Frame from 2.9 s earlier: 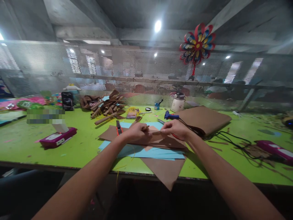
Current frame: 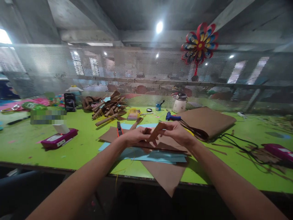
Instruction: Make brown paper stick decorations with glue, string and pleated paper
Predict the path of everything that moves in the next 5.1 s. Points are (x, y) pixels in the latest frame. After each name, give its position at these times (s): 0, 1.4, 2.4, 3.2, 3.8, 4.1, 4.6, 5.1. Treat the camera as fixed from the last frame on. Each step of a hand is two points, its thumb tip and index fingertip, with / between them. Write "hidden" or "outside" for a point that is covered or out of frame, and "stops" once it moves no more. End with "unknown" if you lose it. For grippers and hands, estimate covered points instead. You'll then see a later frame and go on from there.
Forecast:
small folded brown paper bundle: (147, 131) (143, 127) (142, 124) (145, 129) (146, 129) (146, 129) (147, 130) (148, 131)
left hand: (154, 137)/(156, 138) (151, 136)/(152, 134) (152, 130)/(151, 131) (154, 134)/(150, 139) (153, 135)/(152, 137) (152, 135)/(151, 137) (152, 134)/(152, 134) (152, 135)/(150, 137)

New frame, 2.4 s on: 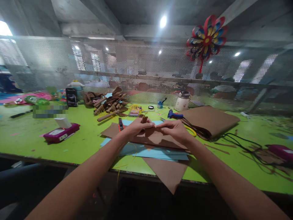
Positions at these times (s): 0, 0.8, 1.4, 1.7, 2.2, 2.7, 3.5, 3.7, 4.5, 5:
pleated brown paper strip: (153, 131) (156, 130) (157, 130) (157, 130) (157, 129) (157, 130) (158, 132) (158, 132) (156, 133) (159, 131)
small folded brown paper bundle: (144, 121) (147, 125) (148, 125) (148, 126) (149, 127) (150, 128) (148, 127) (149, 127) stops
left hand: (154, 126)/(153, 128) (157, 131)/(152, 136) (155, 132)/(154, 134) (154, 132)/(153, 134) (154, 131)/(154, 131) (154, 132)/(152, 134) (158, 135)/(155, 138) (158, 134)/(155, 138) (159, 133)/(151, 138) (158, 133)/(153, 137)
right hand: (161, 130)/(157, 128) (163, 132)/(158, 127) (163, 129)/(162, 131) (163, 130)/(161, 132) (162, 129)/(160, 129) (162, 129)/(162, 132) (163, 130)/(163, 134) (164, 130)/(163, 133) (161, 132)/(161, 136) (164, 128)/(168, 132)

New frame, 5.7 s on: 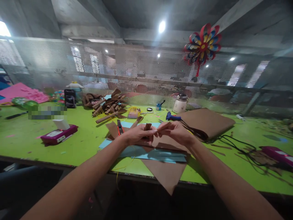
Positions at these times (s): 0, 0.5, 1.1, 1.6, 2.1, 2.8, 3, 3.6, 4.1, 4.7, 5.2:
pleated brown paper strip: (163, 128) (156, 133) (155, 132) (154, 133) (154, 134) (155, 134) (155, 134) (155, 135) (156, 136) (157, 133) (159, 131)
left hand: (157, 132)/(158, 138) (156, 132)/(157, 132) (152, 133)/(154, 131) (153, 134)/(151, 136) (154, 136)/(152, 138) (156, 134)/(156, 137) (156, 135)/(153, 138) (154, 136)/(149, 139) (153, 138)/(147, 141) (154, 136)/(149, 138) (156, 134)/(158, 137)
right hand: (162, 133)/(158, 131) (159, 135)/(159, 140) (160, 133)/(156, 131) (158, 134)/(152, 132) (159, 135)/(153, 131) (158, 131)/(159, 134) (158, 132)/(159, 136) (157, 135)/(158, 138) (162, 134)/(163, 138) (166, 128)/(163, 132) (163, 131)/(157, 131)

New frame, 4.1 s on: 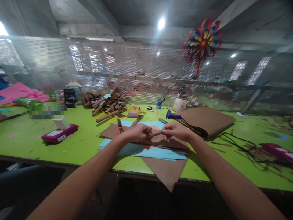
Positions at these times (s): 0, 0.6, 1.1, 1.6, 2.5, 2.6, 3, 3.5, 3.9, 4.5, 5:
small folded brown paper bundle: (148, 130) (146, 127) (149, 129) (146, 124) (145, 123) (145, 124) (147, 127) stops
left hand: (152, 136)/(147, 139) (154, 134)/(149, 136) (156, 132)/(157, 135) (155, 133)/(154, 131) (154, 127)/(153, 133) (154, 128)/(153, 135) (156, 132)/(154, 138) (156, 133)/(155, 137) stops
right hand: (162, 132)/(163, 136) (166, 126)/(163, 130) (162, 129)/(157, 129) (158, 132)/(157, 136) (160, 130)/(154, 128) (159, 130)/(154, 129) (158, 133)/(154, 131) (158, 132)/(157, 133) (157, 130)/(158, 132) (164, 126)/(165, 128) (158, 128)/(158, 129)

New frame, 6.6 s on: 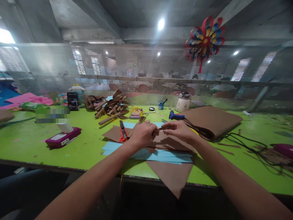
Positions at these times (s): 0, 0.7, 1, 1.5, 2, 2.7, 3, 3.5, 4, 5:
pleated brown paper strip: (158, 130) (159, 129) (160, 129) (160, 129) (160, 134) (157, 135) (157, 132) (152, 124) (145, 116) (140, 108)
small folded brown paper bundle: (155, 133) (155, 133) (155, 133) (155, 133) (153, 130) (150, 127) (148, 126) (142, 122) (135, 117) (129, 112)
scissors with red and yellow handles: (182, 129) (182, 129) (182, 129) (182, 129) (182, 129) (182, 129) (182, 129) (176, 126) (180, 124) (163, 124)
left hand: (153, 134)/(155, 134) (154, 133)/(154, 134) (154, 133)/(155, 134) (154, 134)/(154, 134) (162, 134)/(162, 136) (160, 132)/(159, 133) (158, 129)/(156, 129) (152, 124)/(150, 125) (145, 116)/(145, 118) (140, 109)/(138, 111)
right hand: (165, 132)/(161, 129) (166, 134)/(161, 129) (167, 133)/(162, 128) (167, 133)/(162, 127) (167, 130)/(166, 129) (170, 119)/(168, 122) (175, 116)/(174, 119) (182, 129)/(181, 128) (184, 129)/(180, 124) (161, 137)/(161, 129)

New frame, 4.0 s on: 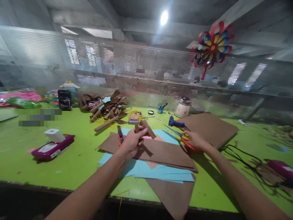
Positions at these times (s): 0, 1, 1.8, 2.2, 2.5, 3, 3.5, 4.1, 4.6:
pleated brown paper strip: (148, 129) (144, 122) (145, 122) (146, 122) stops
small folded brown paper bundle: (137, 130) (132, 125) stops
scissors with red and yellow handles: (183, 137) (169, 147) (169, 146) (169, 145) (169, 144) (169, 145) (170, 146) stops
left hand: (149, 130)/(148, 130) (144, 124)/(141, 124) (146, 125)/(142, 125) (147, 126)/(144, 126) stops
right hand: (185, 141)/(181, 134) (166, 156)/(165, 144) (167, 156)/(166, 144) (167, 156)/(165, 142) (167, 156)/(166, 140) (168, 156)/(166, 143) (167, 157)/(167, 144) stops

